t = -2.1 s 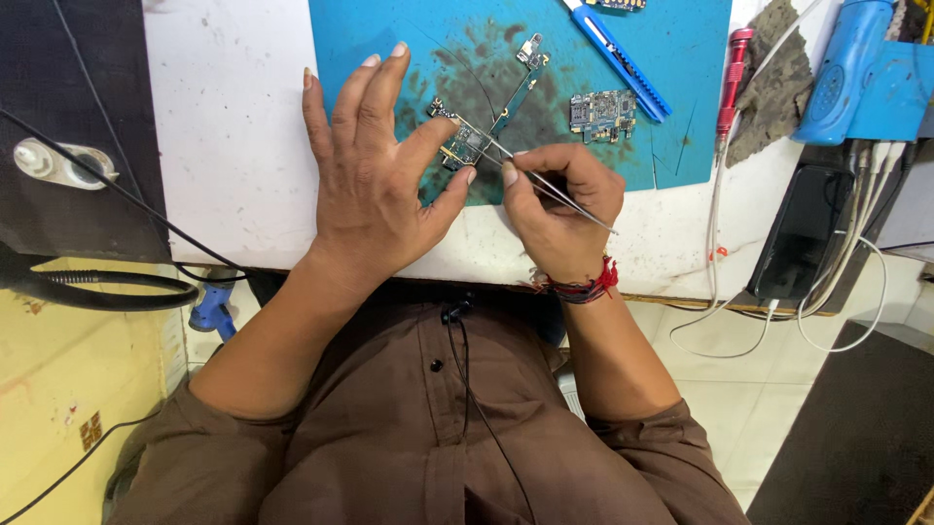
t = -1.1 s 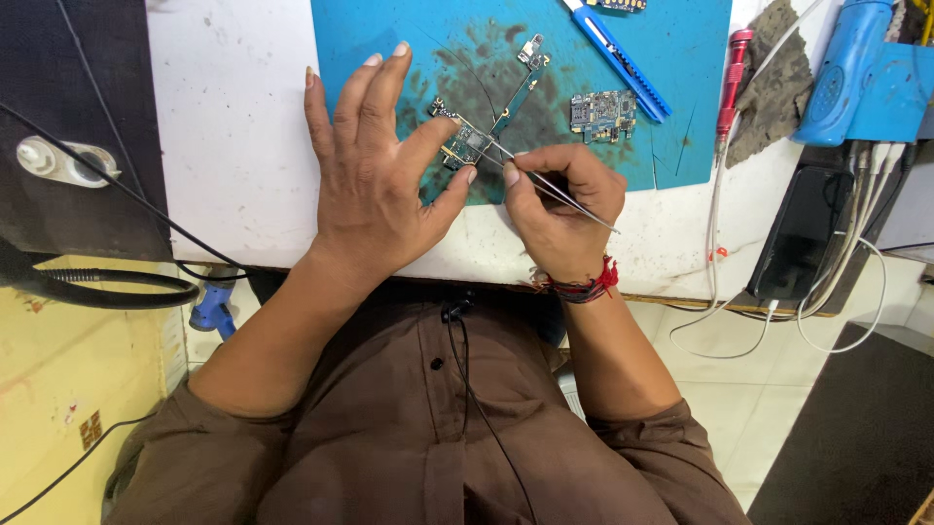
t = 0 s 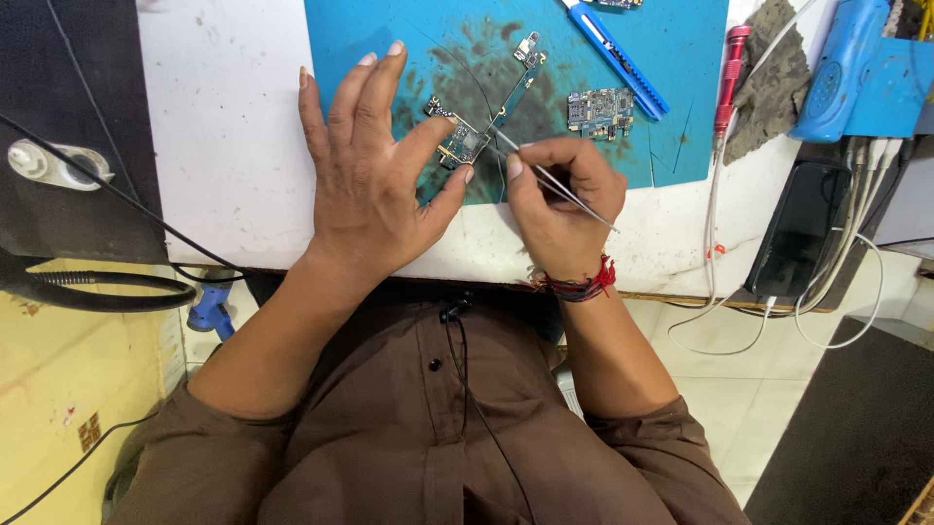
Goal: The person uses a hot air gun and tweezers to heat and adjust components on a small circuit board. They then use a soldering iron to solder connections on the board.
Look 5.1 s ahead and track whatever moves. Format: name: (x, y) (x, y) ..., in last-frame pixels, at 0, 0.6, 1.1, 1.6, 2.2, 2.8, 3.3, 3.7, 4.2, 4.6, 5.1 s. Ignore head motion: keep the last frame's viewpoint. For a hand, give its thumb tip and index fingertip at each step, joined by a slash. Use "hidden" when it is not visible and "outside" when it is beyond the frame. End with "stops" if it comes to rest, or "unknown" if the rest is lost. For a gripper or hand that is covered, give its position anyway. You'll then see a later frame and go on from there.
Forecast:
metal tweezers: (549, 179) (552, 179) (556, 183) (557, 184) (556, 188) (544, 180) (542, 180) (543, 179) (541, 179) (541, 201) (575, 183)
right hand: (510, 153)/(522, 152) (519, 158)/(532, 156) (525, 163)/(536, 161) (523, 166)/(535, 165) (524, 169)/(535, 167) (515, 166)/(525, 163) (511, 165)/(521, 160) (511, 163)/(521, 160) (513, 161)/(524, 159) (507, 188)/(521, 178) (546, 165)/(563, 160)

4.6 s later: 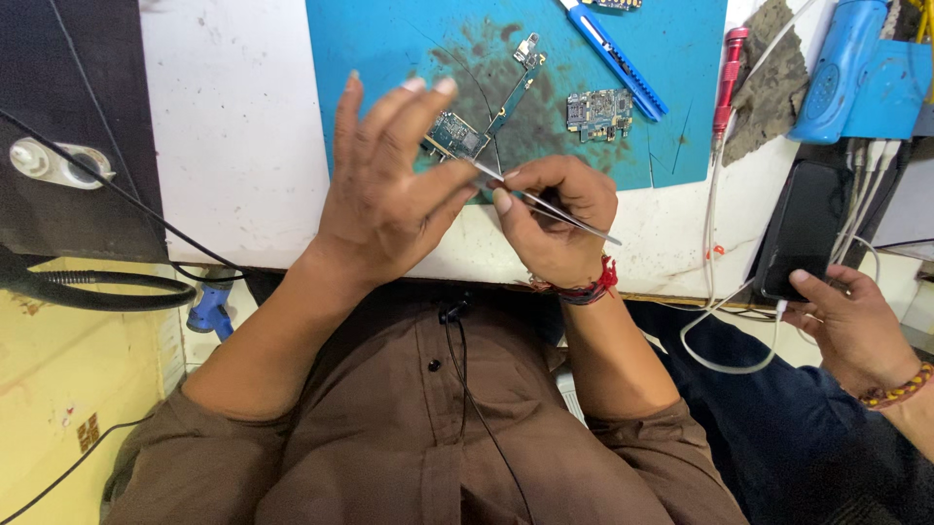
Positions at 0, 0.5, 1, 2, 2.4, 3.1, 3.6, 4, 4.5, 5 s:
metal tweezers: (540, 201) (574, 183) (550, 186) (534, 180) (532, 180) (538, 174) (534, 178) (534, 176) (536, 174) (540, 188)
left hand: (473, 189)/(460, 173) (473, 194)/(445, 159) (468, 178)/(445, 124) (460, 185)/(433, 157) (460, 184)/(432, 155) (461, 183)/(434, 156) (461, 183)/(434, 156) (460, 182)/(433, 159) (460, 183)/(433, 157) (462, 181)/(450, 165)
right hand: (507, 189)/(520, 179) (545, 165)/(561, 161) (525, 166)/(536, 166) (503, 156)/(517, 149) (504, 162)/(517, 155) (508, 161)/(518, 156) (505, 160)/(516, 152) (504, 161)/(515, 153) (503, 159)/(514, 149) (508, 171)/(523, 163)

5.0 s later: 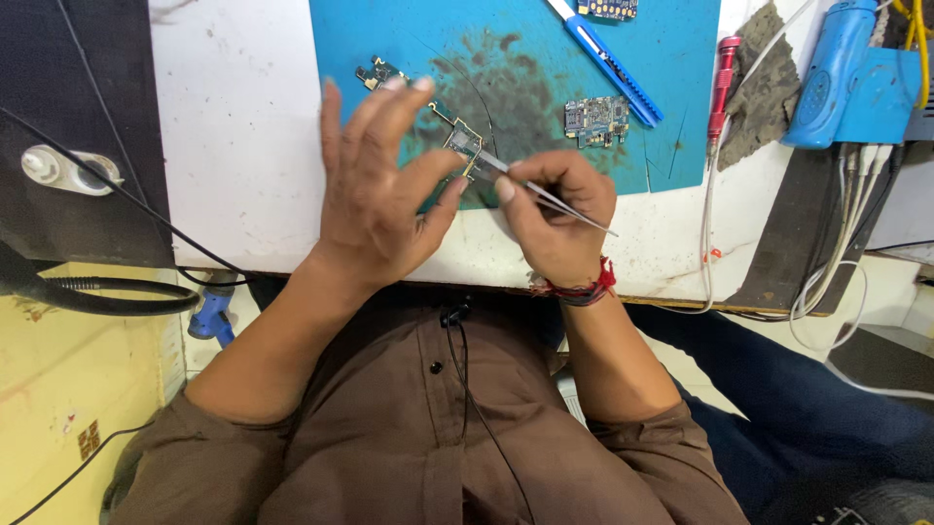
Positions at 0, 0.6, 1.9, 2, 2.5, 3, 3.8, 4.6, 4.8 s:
metal tweezers: (537, 191) (565, 178) (528, 175) stops
L-shaped circuit board: (461, 146) (466, 148) (469, 126) stops
left hand: (459, 185)/(447, 169) (479, 193)/(452, 105) (447, 170)/(448, 140) (448, 171)/(448, 138) (449, 172)/(451, 137) (449, 170)/(451, 138) (449, 169)/(450, 138) stops
right hand: (505, 175)/(519, 167) (541, 167)/(558, 157) (497, 162)/(505, 146) stops

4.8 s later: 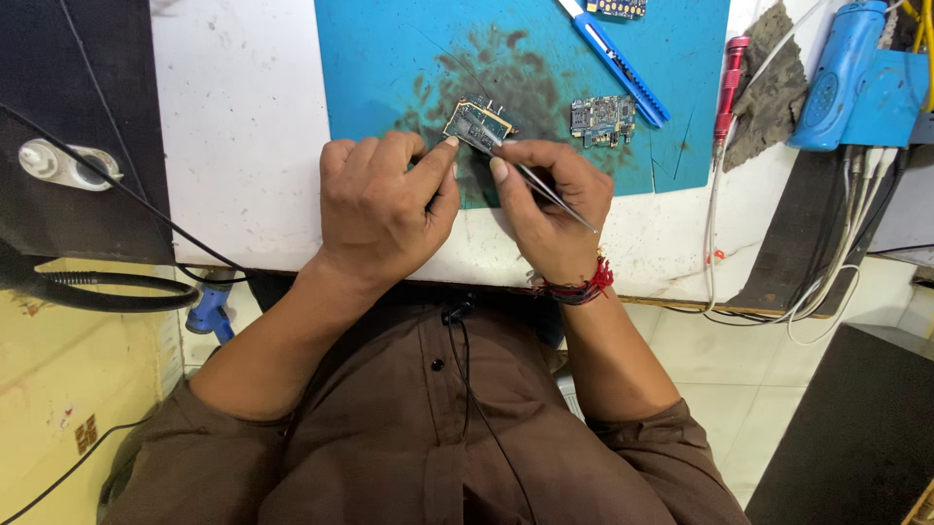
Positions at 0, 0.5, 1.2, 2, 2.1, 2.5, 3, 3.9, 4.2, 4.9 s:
metal tweezers: (531, 176) (535, 176) (535, 176) (536, 176) (536, 176) (539, 193) (550, 197) (546, 179) (511, 192) (517, 195)
L-shaped circuit board: (476, 127) (475, 126) (477, 127) (477, 126) (477, 126) (478, 124) (476, 125) (443, 126) stops
left hand: (450, 166)/(454, 145) (449, 165)/(453, 144) (449, 164)/(453, 145) (449, 164)/(453, 143) (450, 164)/(453, 143) (467, 182)/(465, 158) (459, 191)/(429, 175) (486, 205)/(421, 76) (450, 188)/(417, 123) (459, 186)/(427, 125)
right hand: (502, 164)/(509, 149) (503, 164)/(510, 152) (503, 163)/(510, 148) (504, 160)/(512, 148) (504, 162)/(511, 148) (508, 181)/(522, 169) (521, 166)/(528, 157) (516, 162)/(526, 141) (479, 183)/(489, 166) (488, 180)/(496, 166)

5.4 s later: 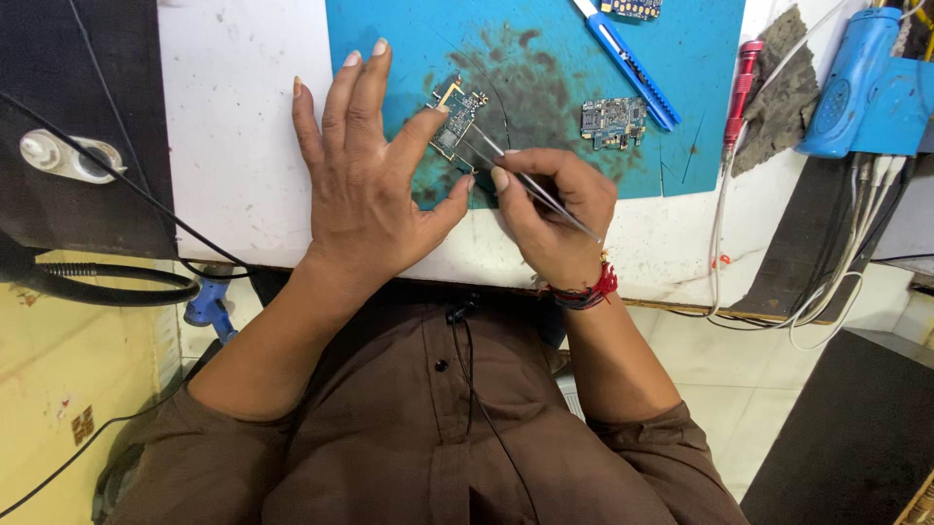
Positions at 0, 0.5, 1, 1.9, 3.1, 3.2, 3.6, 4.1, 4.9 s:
metal tweezers: (530, 185) (528, 188) (528, 190) (522, 193) (520, 187) (517, 189) (520, 190) (528, 178) (554, 271)
left hand: (470, 184)/(437, 121) (469, 183)/(438, 120) (469, 183)/(438, 123) (470, 183)/(439, 120) (469, 182)/(439, 119) (469, 182)/(439, 119) (469, 181)/(439, 118) (468, 182)/(439, 119) (496, 236)/(511, 210)
right hand: (499, 176)/(509, 164) (499, 176)/(509, 163) (499, 178)/(507, 166) (493, 179)/(501, 165) (484, 175)/(494, 157) (480, 171)/(492, 152) (461, 143)/(475, 119) (463, 134)/(478, 104) (504, 250)/(525, 236)

